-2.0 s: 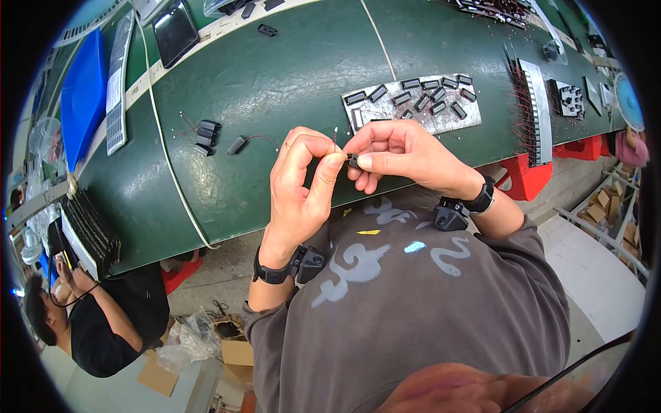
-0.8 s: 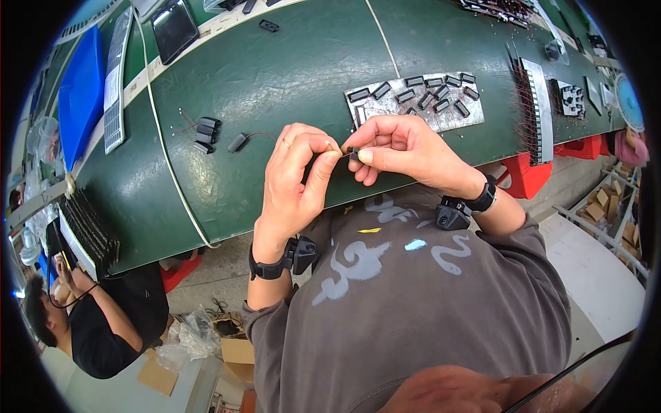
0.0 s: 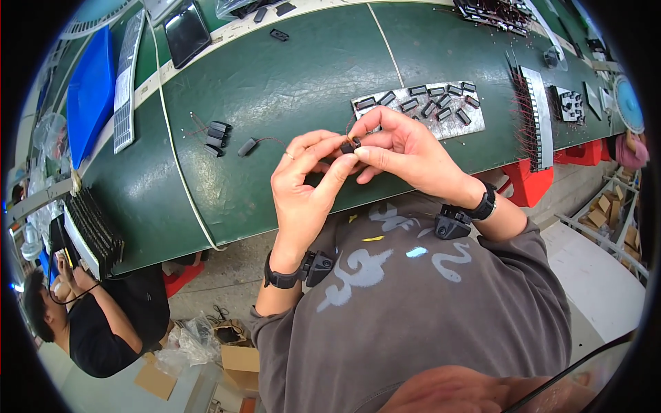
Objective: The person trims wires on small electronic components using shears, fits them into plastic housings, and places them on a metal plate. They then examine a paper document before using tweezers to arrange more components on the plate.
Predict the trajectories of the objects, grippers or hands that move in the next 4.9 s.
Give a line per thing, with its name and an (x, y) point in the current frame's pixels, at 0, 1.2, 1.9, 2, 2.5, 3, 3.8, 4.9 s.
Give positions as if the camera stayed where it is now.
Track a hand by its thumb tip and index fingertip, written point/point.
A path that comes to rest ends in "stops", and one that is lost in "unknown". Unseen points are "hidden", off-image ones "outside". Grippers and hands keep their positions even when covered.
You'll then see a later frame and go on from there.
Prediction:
small black component with red wires: (352, 144) (315, 150) (312, 152) (312, 152) (316, 152) (314, 152) (315, 158) hidden
black plastic housing: (347, 148) (269, 106) stops
left hand: (349, 160)/(342, 142) (299, 158)/(308, 142) (302, 163)/(292, 137) (303, 163)/(293, 140) (301, 162)/(308, 150) (297, 160)/(308, 148) (302, 170)/(311, 158) (107, 280)/(108, 280)
right hand: (362, 152)/(353, 139) (325, 149)/(314, 137) (324, 156)/(326, 148) (322, 155)/(326, 148) (323, 150)/(326, 143) (329, 151)/(329, 149) (327, 159)/(324, 157) outside

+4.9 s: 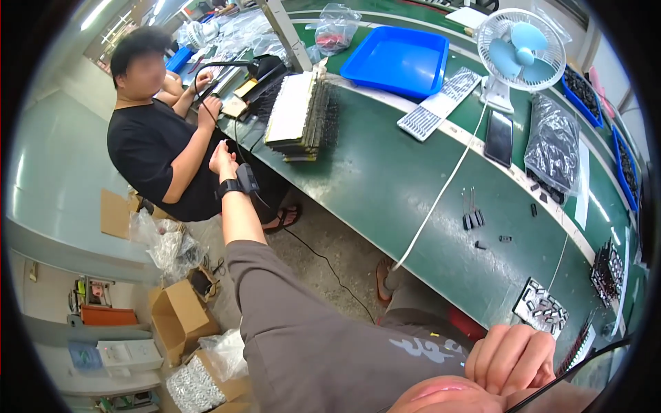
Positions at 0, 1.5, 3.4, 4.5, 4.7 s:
small black component with red wires: hidden (555, 342) (543, 314) (535, 320) (535, 320)
left hand: (222, 140)/(222, 141) (464, 245)/(472, 240) (519, 310)/(523, 306) stops
right hand: (540, 389)/(514, 389) outside (524, 327)/(531, 316) stops

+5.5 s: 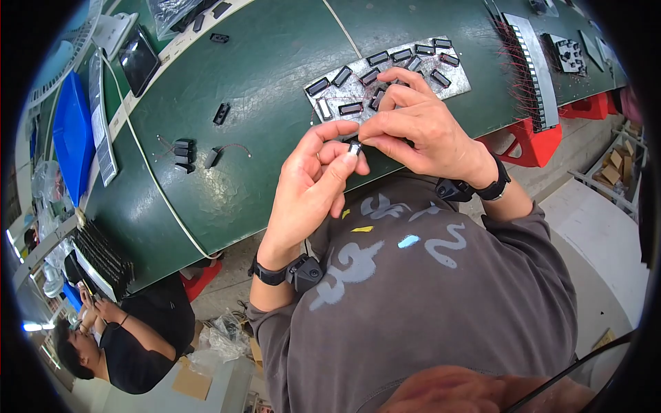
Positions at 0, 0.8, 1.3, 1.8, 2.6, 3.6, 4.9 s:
small black component with red wires: (354, 148) (356, 167) (357, 169) (357, 185) (355, 97) (328, 112) (317, 136)
black plastic housing: (221, 114) (221, 114) (221, 114) (221, 114) hidden (312, 129) (276, 142)
left hand: (350, 153)/(353, 130) (355, 172)/(366, 173) (356, 175)/(359, 177) (324, 172)/(320, 164) (240, 130)/(234, 129) (311, 139)/(310, 123) (307, 157)/(300, 131)
right hand: (374, 140)/(371, 135) (373, 156)/(369, 155) (376, 165)/(370, 157) (377, 168)/(376, 168) (378, 86)/(362, 93) (348, 92)/(327, 98) (332, 116)/(329, 124)

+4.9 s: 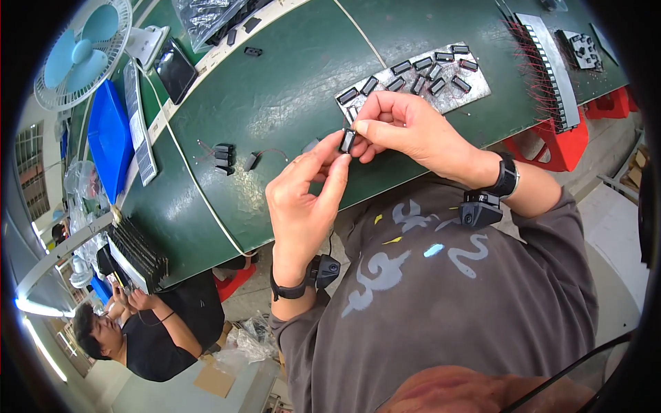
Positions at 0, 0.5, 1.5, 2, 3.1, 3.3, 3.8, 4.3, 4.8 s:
small black component with red wires: (347, 141) (349, 155) (366, 126) (350, 123) (339, 129) (338, 130) (337, 133) (339, 135) (344, 143)
black plastic housing: (311, 148) (311, 148) (312, 147) (321, 143) (334, 134) (333, 135) (333, 136) (337, 137) (344, 144)
left hand: (339, 162)/(333, 138) (346, 167)/(342, 149) (307, 157)/(297, 144) (320, 151)/(308, 138) (337, 144)/(327, 131) (335, 144)/(324, 130) (332, 146)/(323, 132) (335, 147)/(329, 135) (340, 154)/(322, 144)
right hand: (361, 124)/(359, 131) (359, 145)/(363, 149) (379, 109)/(379, 119) (368, 107)/(365, 116) (354, 125)/(354, 126) (353, 125)/(353, 127) (351, 132)/(352, 132) (352, 133)/(350, 131) (361, 144)/(347, 128)

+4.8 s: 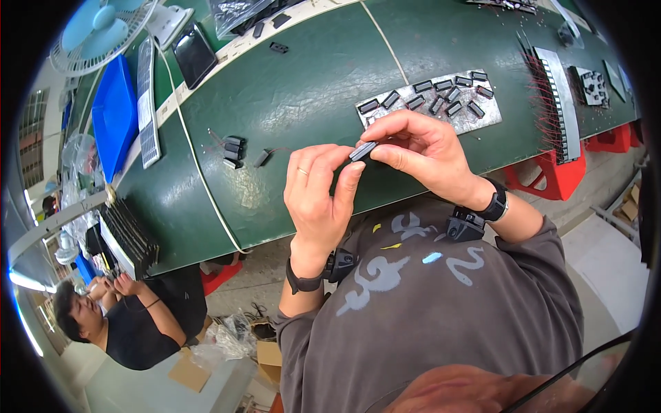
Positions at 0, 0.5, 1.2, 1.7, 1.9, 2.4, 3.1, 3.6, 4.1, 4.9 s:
small black component with red wires: (362, 151) (367, 173) (354, 151) (360, 163) (364, 161) (360, 168) (359, 171) (359, 173) (358, 167) (359, 152)
black plastic housing: (362, 152) (367, 173) (354, 151) (360, 163) (364, 161) (360, 168) (359, 171) (359, 173) (358, 167) (359, 152)
left hand: (357, 161)/(341, 149) (367, 179)/(354, 172) (357, 166)/(355, 150) (340, 163)/(332, 158) (339, 161)/(328, 151) (358, 175)/(344, 163) (354, 175)/(341, 165) (353, 176)/(343, 166) (335, 167)/(333, 163) (339, 159)/(341, 138)
right hand: (379, 154)/(367, 137) (381, 174)/(371, 162) (365, 163)/(355, 144) (372, 170)/(363, 155) (373, 170)/(366, 155) (372, 173)/(363, 156) (370, 177)/(365, 161) (368, 181)/(366, 163) (368, 176)/(369, 159) (367, 165)/(380, 151)

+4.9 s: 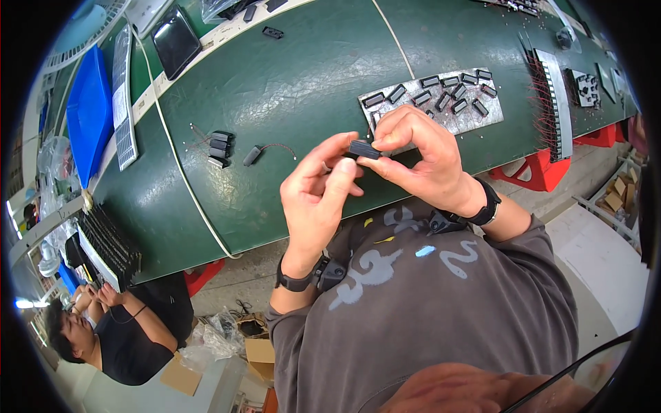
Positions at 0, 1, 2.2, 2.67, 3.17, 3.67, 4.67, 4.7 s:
small black component with red wires: (364, 150) (360, 167) (291, 175) (254, 151) (258, 153) (242, 165) hidden hidden
black plastic housing: (364, 150) (360, 167) (291, 175) (254, 151) (258, 153) (242, 165) hidden hidden
black housed component with wires: (252, 155) (252, 155) (252, 155) (252, 155) (256, 149) (239, 160) hidden hidden
left hand: (341, 157)/(342, 134) (342, 164)/(336, 128) (309, 181)/(297, 166) (253, 163)/(248, 142) (263, 161)/(246, 138) (247, 164)/(230, 157) (287, 153)/(249, 123) (304, 156)/(266, 117)
right hand: (371, 164)/(387, 150) (369, 172)/(383, 169) (370, 175)/(367, 162) (385, 169)/(385, 165) (384, 168)/(383, 163) (384, 163)/(382, 157) (532, 115)/(535, 98) (529, 115)/(532, 96)

